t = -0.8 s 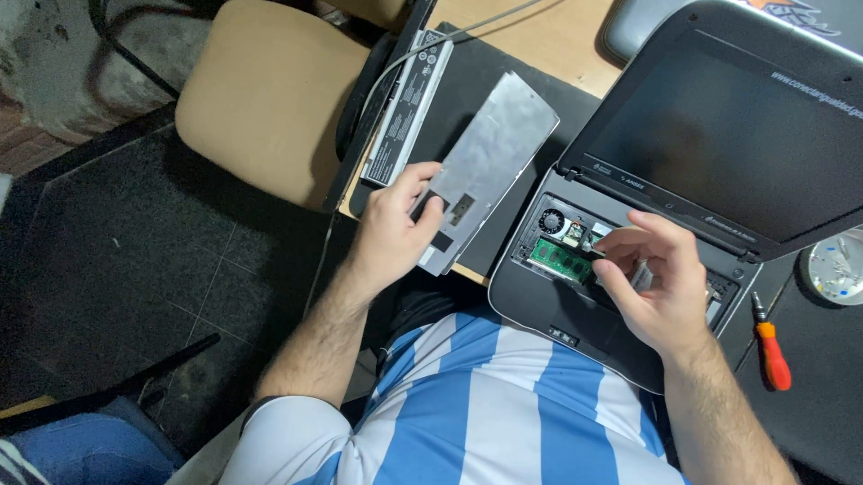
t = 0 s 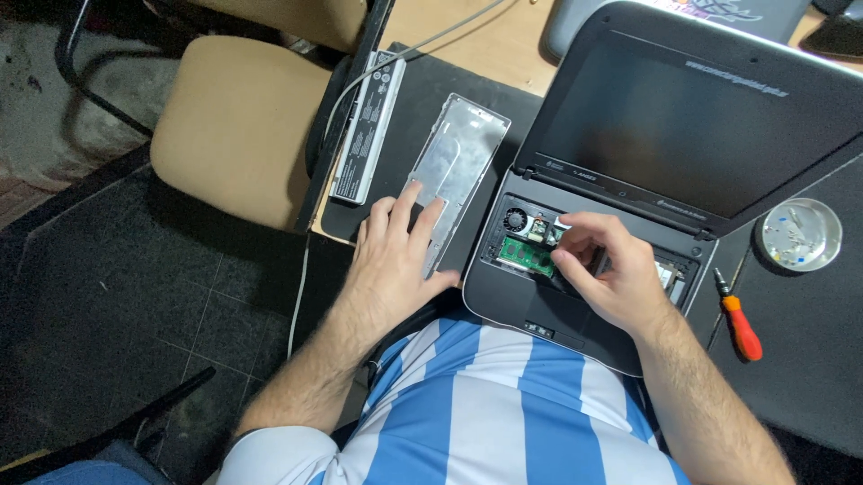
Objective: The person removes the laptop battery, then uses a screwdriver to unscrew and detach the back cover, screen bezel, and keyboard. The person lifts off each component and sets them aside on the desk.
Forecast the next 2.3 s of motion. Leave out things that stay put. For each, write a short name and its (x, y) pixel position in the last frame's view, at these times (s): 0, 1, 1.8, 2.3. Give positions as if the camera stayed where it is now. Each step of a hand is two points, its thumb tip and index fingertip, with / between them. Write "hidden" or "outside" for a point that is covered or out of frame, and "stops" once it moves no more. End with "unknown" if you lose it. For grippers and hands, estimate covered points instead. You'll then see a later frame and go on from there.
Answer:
black laptop keyboard with silver metal back: (449, 183) (430, 154) (432, 150) (431, 139)
left hand: (449, 277)/(438, 205) (462, 215)/(458, 169) (453, 188)/(466, 150) (447, 179)/(464, 137)
right hand: (561, 253)/(563, 217) (558, 251)/(557, 221) (553, 256)/(547, 241) (562, 268)/(558, 255)

